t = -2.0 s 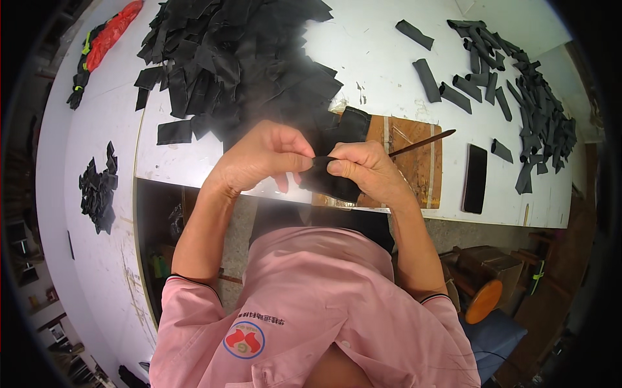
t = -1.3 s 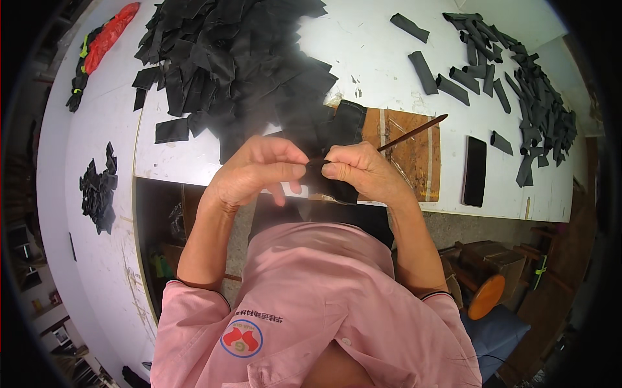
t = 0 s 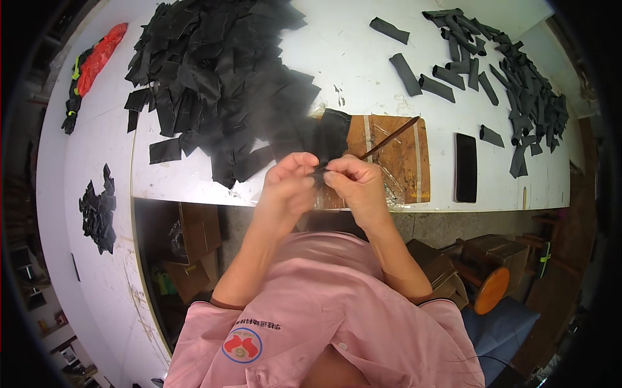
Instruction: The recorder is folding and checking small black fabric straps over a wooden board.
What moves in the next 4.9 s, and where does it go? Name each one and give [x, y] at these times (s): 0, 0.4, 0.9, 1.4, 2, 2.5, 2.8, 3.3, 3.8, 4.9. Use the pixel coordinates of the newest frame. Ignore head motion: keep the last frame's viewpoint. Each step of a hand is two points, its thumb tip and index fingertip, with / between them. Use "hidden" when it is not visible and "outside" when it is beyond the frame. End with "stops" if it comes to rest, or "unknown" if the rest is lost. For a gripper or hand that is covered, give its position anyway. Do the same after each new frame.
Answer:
black fabric strap: [322, 173] [339, 181] [387, 152] [375, 132] [365, 124] [380, 134] [383, 138] [358, 127] [358, 129] [365, 136]
left hand: [311, 177]/[309, 162] [323, 181]/[327, 158] [389, 141]/[392, 115] [368, 131]/[374, 117] [386, 136]/[386, 118] [395, 145]/[393, 143] [398, 148]/[396, 144] [349, 107]/[365, 103] [345, 99]/[350, 104] [387, 125]/[386, 118]
right hand: [328, 175]/[327, 175] [348, 170]/[343, 175] [413, 141]/[415, 150] [391, 128]/[389, 144] [378, 147]/[394, 142] [371, 151]/[378, 146] [370, 158]/[376, 154] [363, 153]/[382, 156] stops

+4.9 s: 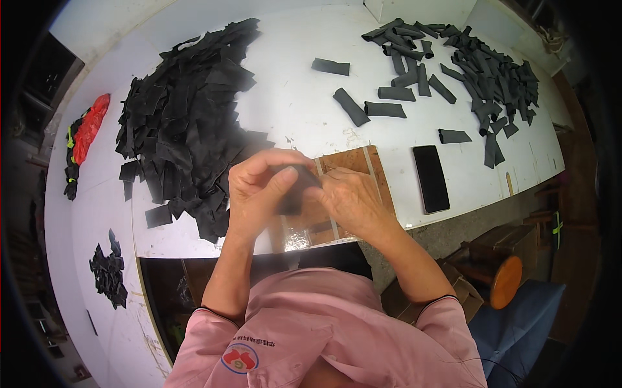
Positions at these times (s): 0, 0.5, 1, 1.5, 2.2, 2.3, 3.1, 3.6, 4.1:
black fabric strap: [301, 182] [272, 198] [280, 222] [285, 243] [378, 107] stops
black fabric strap: hidden [274, 185] [274, 185] [274, 185] [290, 184] [287, 189] [283, 192] [279, 197] [274, 192]
left hand: [300, 174]/[302, 167] [209, 198]/[216, 183] [229, 225]/[238, 216] [281, 238]/[282, 239] [275, 180]/[271, 183] [272, 182]/[268, 184] [246, 206]/[253, 201] [266, 220]/[266, 213] [261, 216]/[259, 214]
right hand: [310, 195]/[328, 192] [278, 211]/[283, 196] [256, 234]/[261, 229] [276, 251]/[284, 250] [335, 212]/[335, 207] [300, 231]/[305, 217] [282, 191]/[279, 198] [287, 192]/[281, 195] [286, 229]/[298, 230]

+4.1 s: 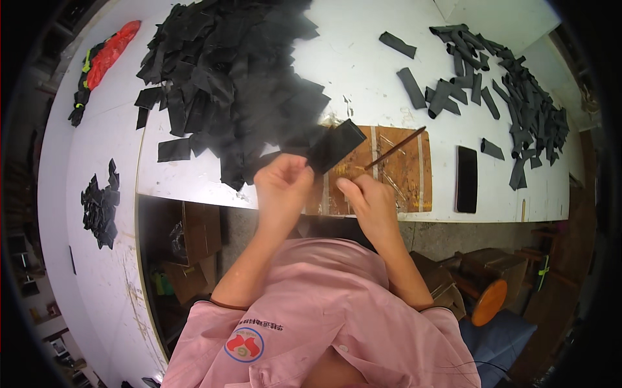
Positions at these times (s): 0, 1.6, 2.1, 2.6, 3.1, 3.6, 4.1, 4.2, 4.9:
black fabric strap: [332, 147] [402, 170] [381, 139] [372, 130] [362, 130] [376, 153] [363, 143] [368, 144] [357, 139]
left hand: [312, 169]/[310, 167] [410, 160]/[418, 145] [387, 117]/[418, 97] [371, 114]/[389, 98] [356, 127]/[373, 113] [380, 157]/[379, 136] [381, 146]/[384, 137] [395, 145]/[398, 135] [370, 112]/[380, 114]
right hand: [334, 191]/[343, 194] [445, 148]/[440, 163] [420, 125]/[419, 142] [397, 124]/[397, 141] [390, 131]/[392, 147] [389, 145]/[386, 157] [380, 162]/[396, 158] [382, 162]/[394, 159] [376, 161]/[391, 161]

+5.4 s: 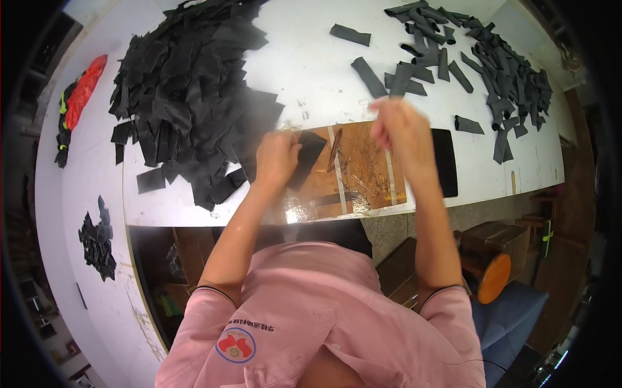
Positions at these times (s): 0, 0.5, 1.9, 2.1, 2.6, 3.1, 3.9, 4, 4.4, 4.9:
black fabric strap: [382, 96] [433, 63] stops
black fabric strap: [306, 157] [307, 170] [311, 169] [298, 175] [321, 175] [320, 191] [324, 127] [318, 106] [322, 135] [341, 146]
left hand: [295, 142]/[291, 138] [280, 179]/[278, 177] [297, 191]/[294, 191] [295, 194]/[289, 180] [288, 187]/[286, 172] [313, 204]/[315, 181] [302, 113]/[326, 96] [296, 99]/[321, 80] [306, 137]/[329, 117] [326, 139]/[329, 119]
right hand: [382, 108]/[372, 120] [303, 188]/[301, 176] [313, 194]/[314, 188] [310, 194]/[314, 184] [302, 189]/[301, 199] [328, 193]/[330, 190] [342, 113]/[344, 133] [338, 98]/[342, 121] [336, 127]/[337, 144] [343, 135]/[340, 144]

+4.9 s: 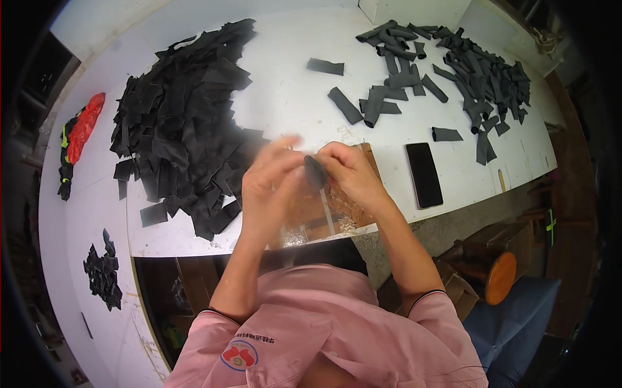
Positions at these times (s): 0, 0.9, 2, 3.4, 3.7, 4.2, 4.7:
black fabric strap: [315, 173] [317, 173] [294, 177] [416, 106] stops
black fabric strap: hidden hidden hidden [247, 183] [261, 195] [278, 227] [283, 242]
left hand: [299, 168]/[300, 150] [305, 165]/[311, 157] [262, 157]/[269, 158] [231, 175]/[228, 174] [248, 181]/[250, 181] [248, 201]/[254, 203] [257, 236]/[263, 230]
right hand: [315, 162]/[315, 171] [314, 183]/[317, 175] [306, 192]/[326, 188] [286, 219]/[291, 212] [259, 205]/[267, 183] [271, 214]/[274, 216] [276, 235]/[287, 235]

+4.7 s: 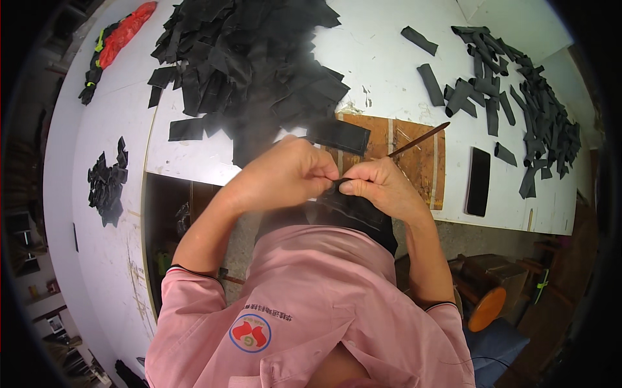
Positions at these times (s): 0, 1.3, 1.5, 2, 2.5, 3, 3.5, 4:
black fabric strap: [348, 199] [371, 178] [377, 170] [396, 182] [410, 150] [426, 190] [416, 126] [442, 150]
left hand: [324, 184]/[332, 179] [363, 176]/[363, 170] [375, 189]/[378, 175] [380, 191]/[392, 167] [394, 160]/[399, 149] [415, 187]/[431, 155] [393, 109]/[419, 100] [417, 125]/[424, 105]
right hand: [342, 189]/[350, 192] [379, 185]/[380, 181] [385, 188]/[386, 186] [402, 180]/[398, 188] [411, 169]/[415, 171] [439, 183]/[441, 186] [436, 116]/[430, 133] [434, 115]/[426, 131]

